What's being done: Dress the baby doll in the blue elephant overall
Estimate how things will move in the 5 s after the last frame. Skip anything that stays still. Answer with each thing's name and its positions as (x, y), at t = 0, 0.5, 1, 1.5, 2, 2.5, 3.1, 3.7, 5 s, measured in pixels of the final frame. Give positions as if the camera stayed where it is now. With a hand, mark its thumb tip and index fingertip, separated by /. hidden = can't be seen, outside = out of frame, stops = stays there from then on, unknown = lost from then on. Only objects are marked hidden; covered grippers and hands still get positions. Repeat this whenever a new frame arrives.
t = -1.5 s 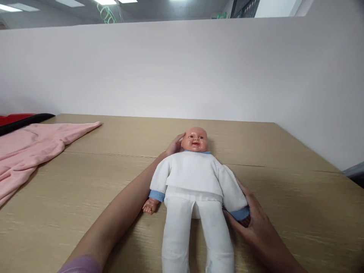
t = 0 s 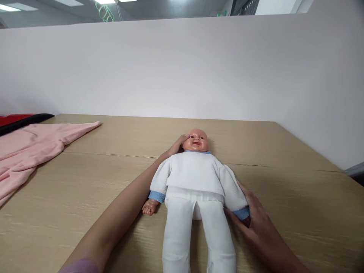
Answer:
baby doll in white outfit: (195, 184) (194, 179) stops
left hand: (190, 134)/(195, 138) (187, 133)/(180, 132) (170, 154)/(170, 149) unknown

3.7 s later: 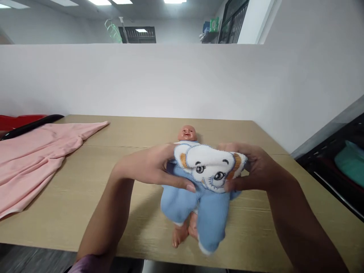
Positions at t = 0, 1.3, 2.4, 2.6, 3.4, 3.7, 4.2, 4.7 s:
blue elephant overall: (202, 190) (196, 180) (194, 230) (192, 214) (186, 202) (184, 222) (184, 223) (183, 200)
left hand: (195, 191)/(202, 176) (183, 165)/(178, 169) (182, 231)/(182, 208) (176, 206)/(180, 193) (174, 197)/(173, 198) (170, 214)/(165, 215) (167, 210)/(170, 198) (169, 192)/(173, 186)
right hand: (223, 190)/(221, 171) (207, 201)/(185, 178) (190, 265)/(179, 214) unknown

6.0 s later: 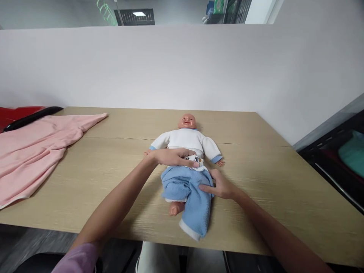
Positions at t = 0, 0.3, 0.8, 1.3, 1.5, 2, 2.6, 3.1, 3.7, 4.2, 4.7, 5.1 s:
blue elephant overall: (191, 190) (194, 190) (196, 192) (198, 192) (197, 192) (196, 184) (200, 199) (202, 203) (203, 195) (195, 186) (190, 183) (187, 178)
right hand: (198, 188)/(198, 179) (204, 183)/(208, 173) (208, 188)/(208, 187) (210, 197)/(205, 191) (214, 192)/(203, 188) (219, 207)/(203, 198) (197, 209)/(200, 202) (210, 212)/(212, 202) (214, 199)/(215, 192) (209, 195)/(205, 182) (211, 172)/(208, 168) (205, 164)/(204, 164)

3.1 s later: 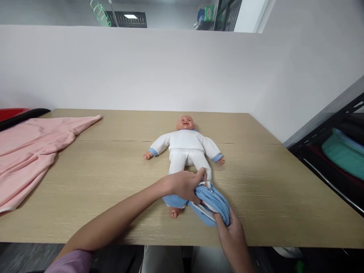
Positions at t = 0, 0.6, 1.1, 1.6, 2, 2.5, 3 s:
blue elephant overall: (206, 202) (207, 194) (199, 185) (194, 183) (189, 178) (188, 171) (186, 171)
left hand: (201, 206)/(204, 181) (201, 199)/(205, 178) (201, 197)/(189, 186) (179, 181)/(180, 173) (172, 162)/(171, 165) (176, 146)/(173, 149) (170, 157)/(171, 157)
right hand: (214, 211)/(214, 200) (218, 197)/(218, 190) (213, 193)/(208, 181) (214, 170)/(210, 167) (207, 163)/(205, 164) (201, 149)/(200, 150) unknown

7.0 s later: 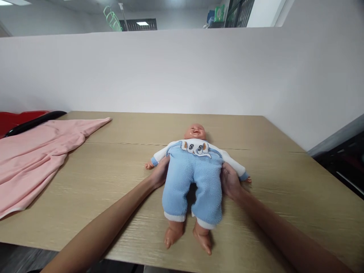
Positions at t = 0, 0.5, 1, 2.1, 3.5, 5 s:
blue elephant overall: (193, 177) (197, 181) (197, 182) (196, 182) (196, 181) (198, 183)
left hand: (174, 156)/(177, 158) (177, 152)/(177, 153) (176, 151)/(177, 154) (172, 153)/(170, 152) (183, 140)/(181, 142) (207, 144)/(209, 141)

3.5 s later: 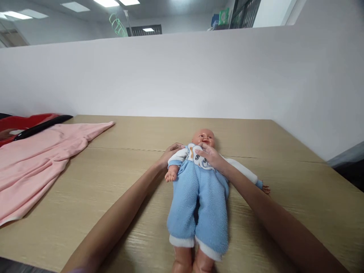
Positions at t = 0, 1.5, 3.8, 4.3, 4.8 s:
left hand: (185, 147)/(184, 149) (212, 152)/(213, 149) (211, 151)/(209, 149) (216, 152)/(213, 149) (216, 151)/(215, 150)
right hand: (194, 150)/(196, 150) (247, 188)/(247, 170) unknown

